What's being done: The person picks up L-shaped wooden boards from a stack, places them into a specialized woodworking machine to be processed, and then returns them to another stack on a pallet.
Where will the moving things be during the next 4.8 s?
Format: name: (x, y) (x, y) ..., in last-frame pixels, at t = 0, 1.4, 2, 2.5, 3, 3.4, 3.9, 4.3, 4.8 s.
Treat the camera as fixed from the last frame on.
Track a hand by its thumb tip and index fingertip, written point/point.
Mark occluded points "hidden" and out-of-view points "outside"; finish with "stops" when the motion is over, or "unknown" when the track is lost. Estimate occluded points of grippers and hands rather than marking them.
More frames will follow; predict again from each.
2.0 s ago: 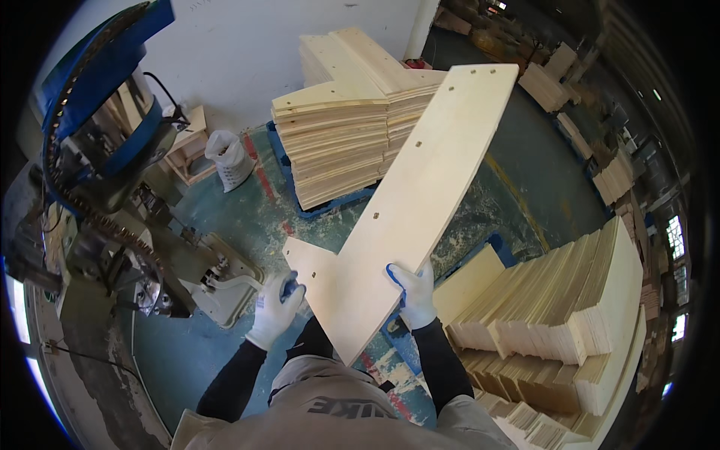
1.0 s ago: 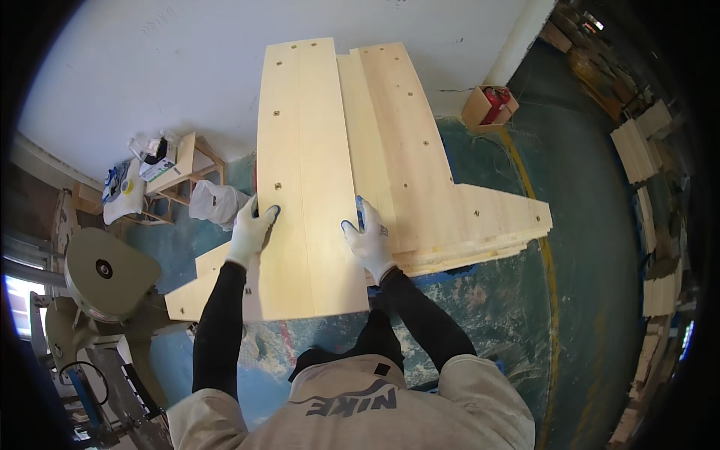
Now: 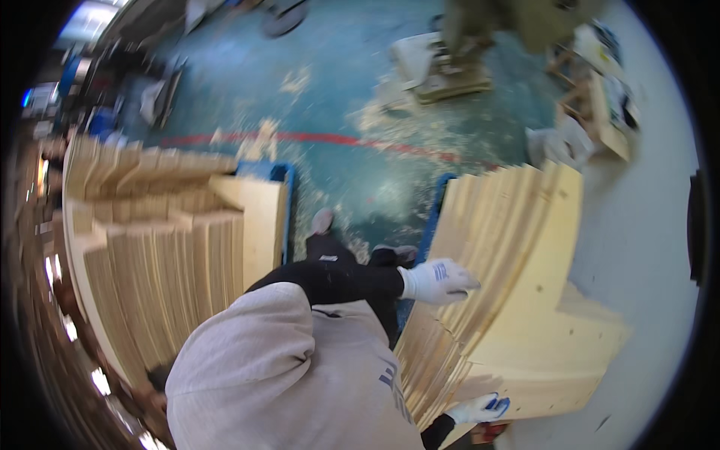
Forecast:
L-shaped plywood board: (262, 219) (237, 192) (218, 116) outside (262, 27) outside outside outside hidden
left hand: (461, 297)/(475, 284) (286, 207)/(278, 202) (290, 160)/(296, 144) (286, 66)/(303, 45) (295, 14)/(290, 21) outside/(292, 2) outside outside outside
right hand: (496, 391)/(506, 396) (313, 193)/(317, 194) (338, 91)/(351, 93) (370, 104)/(378, 99) (298, 102)/(314, 103) (302, 97)/(320, 96) (352, 60)/(363, 64) (281, 64)/(304, 61) (294, 51)/(320, 49)

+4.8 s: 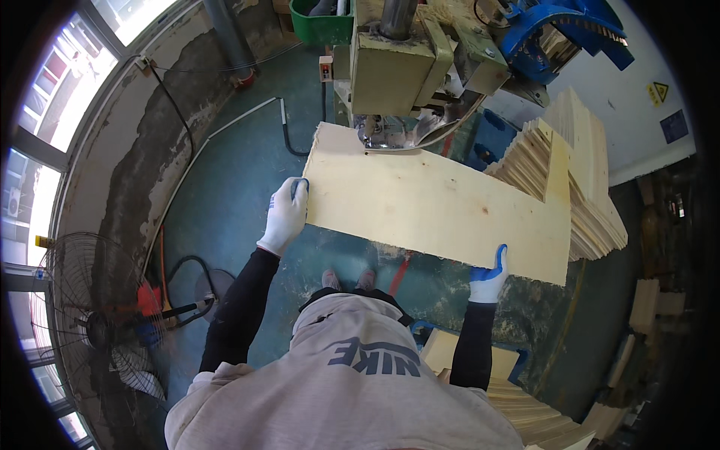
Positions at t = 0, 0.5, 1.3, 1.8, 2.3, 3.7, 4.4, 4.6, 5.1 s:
L-shaped plywood board: (461, 208) (446, 182) (458, 196) (483, 240) (480, 230) (484, 209) stops
left hand: (304, 185)/(305, 179) (303, 163)/(297, 141) (320, 177)/(315, 156) (338, 236)/(332, 213) (338, 215)/(335, 192) (343, 165)/(342, 149) (336, 157)/(335, 144) (337, 160)/(337, 147) (348, 167)/(347, 177)
right hand: (507, 246)/(498, 232) (503, 222)/(491, 209) (517, 240)/(505, 225) (537, 271)/(531, 256) (530, 267)/(523, 253) (525, 245)/(516, 232) (522, 241)/(513, 228) (522, 248)/(512, 234) (529, 250)/(518, 236)

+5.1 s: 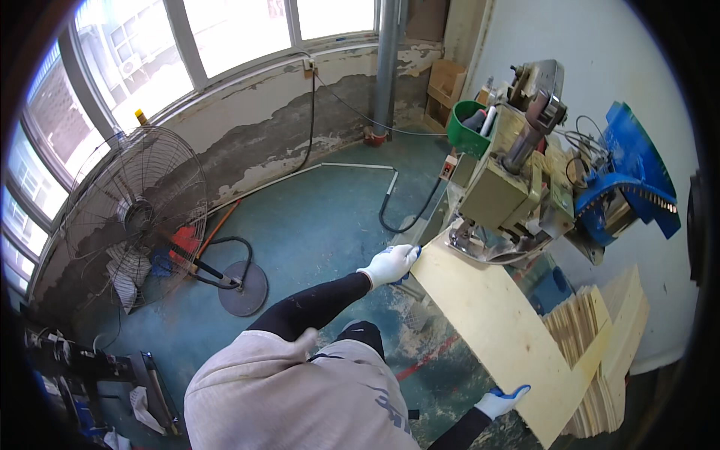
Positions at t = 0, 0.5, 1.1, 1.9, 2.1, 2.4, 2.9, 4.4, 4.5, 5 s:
L-shaped plywood board: (506, 334) (509, 327) (503, 332) (507, 334) (506, 332) (506, 332) (512, 328) (412, 299) (412, 294) (425, 295)
left hand: (417, 251)/(412, 259) (411, 252)/(404, 260) (410, 246)/(403, 255) (408, 239)/(406, 246) (424, 230)/(420, 239) (424, 232)/(420, 238) (424, 235)/(420, 245) (320, 239)/(334, 244) (322, 231)/(336, 235) (348, 233)/(359, 231)
right hand: (528, 390)/(526, 375) (532, 379)/(529, 367) (528, 385)/(526, 372) (526, 394)/(527, 379) (521, 389)/(522, 375) (523, 388)/(523, 374) (531, 381)/(529, 369) (428, 350)/(427, 336) (423, 345)/(427, 335) (436, 351)/(439, 339)

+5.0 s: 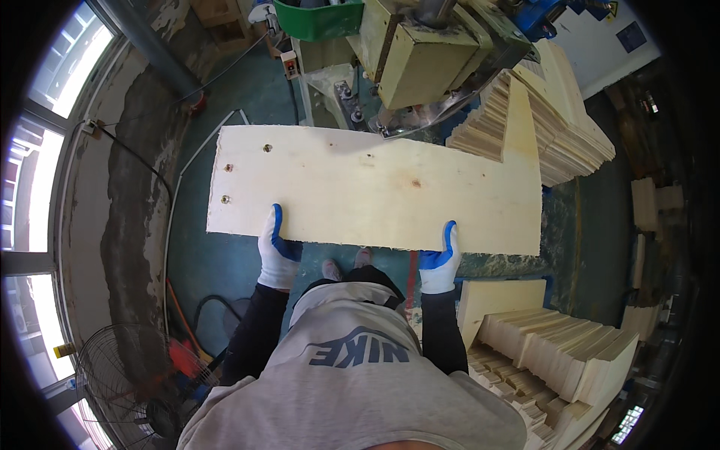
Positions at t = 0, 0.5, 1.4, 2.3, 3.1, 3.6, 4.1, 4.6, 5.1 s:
L-shaped plywood board: (405, 193) (408, 177) (415, 181) (350, 204) (346, 170) (343, 169) (343, 169) (345, 167) (296, 226)
left hand: (284, 213)/(288, 198) (292, 189)/(299, 179) (280, 177)/(291, 168) (208, 239)/(211, 224) (212, 193)/(220, 182) (216, 198)/(222, 185) (301, 189)/(312, 180) (297, 185)/(308, 176) (242, 263)/(243, 253)
right hand: (455, 227)/(445, 214) (460, 203)/(451, 193) (540, 248)/(531, 231) (490, 213)/(484, 218) (490, 182)/(485, 186) (487, 178)/(483, 184) (485, 188)/(481, 196) (493, 177)/(483, 176) (447, 200)/(440, 200)

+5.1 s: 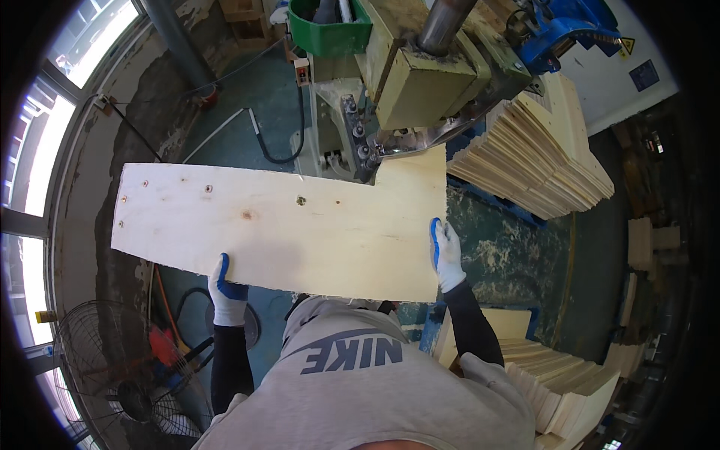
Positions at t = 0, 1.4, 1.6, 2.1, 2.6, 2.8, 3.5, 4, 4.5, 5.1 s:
L-shaped plywood board: (287, 231) (262, 213) (262, 210) (251, 208) (207, 253) (210, 242) stops
left hand: (231, 259)/(233, 249) (230, 239)/(247, 226) (244, 230)/(256, 220) (216, 219)/(218, 207) (160, 249)/(165, 236) (164, 244)/(168, 232) (163, 237)/(169, 228) stops
right hand: (438, 223)/(431, 222) (395, 208)/(392, 213) (395, 206)/(391, 213) (374, 224)/(368, 224) (358, 190)/(352, 185) (356, 181)/(352, 179) (351, 185)/(347, 190) (353, 183)/(348, 188) (352, 183)/(348, 192) (354, 183)/(347, 181)

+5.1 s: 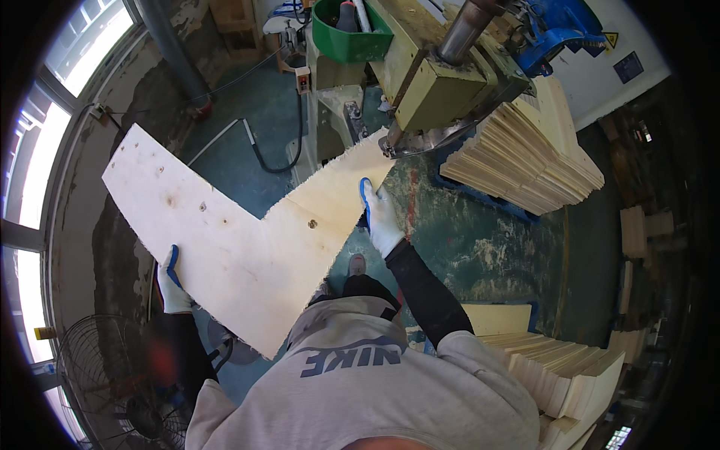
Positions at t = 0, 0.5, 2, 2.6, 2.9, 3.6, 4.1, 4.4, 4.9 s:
L-shaped plywood board: (219, 247) (277, 272) (576, 165) (561, 128) stops
left hand: (175, 247)/(181, 235) (248, 271)/(260, 264) (548, 139)/(545, 141) (555, 161)/(552, 161) (567, 170)/(564, 168) (581, 162)/(579, 157) (582, 166)/(580, 161) (582, 163)/(580, 161) (574, 163)/(572, 161)
right hand: (367, 186)/(359, 184) (398, 221)/(403, 211) (586, 181)/(589, 180) (577, 137)/(579, 135) (579, 199)/(577, 198) (599, 231)/(596, 232) (599, 216)/(596, 216) (592, 172)/(590, 173) (568, 91)/(562, 90)

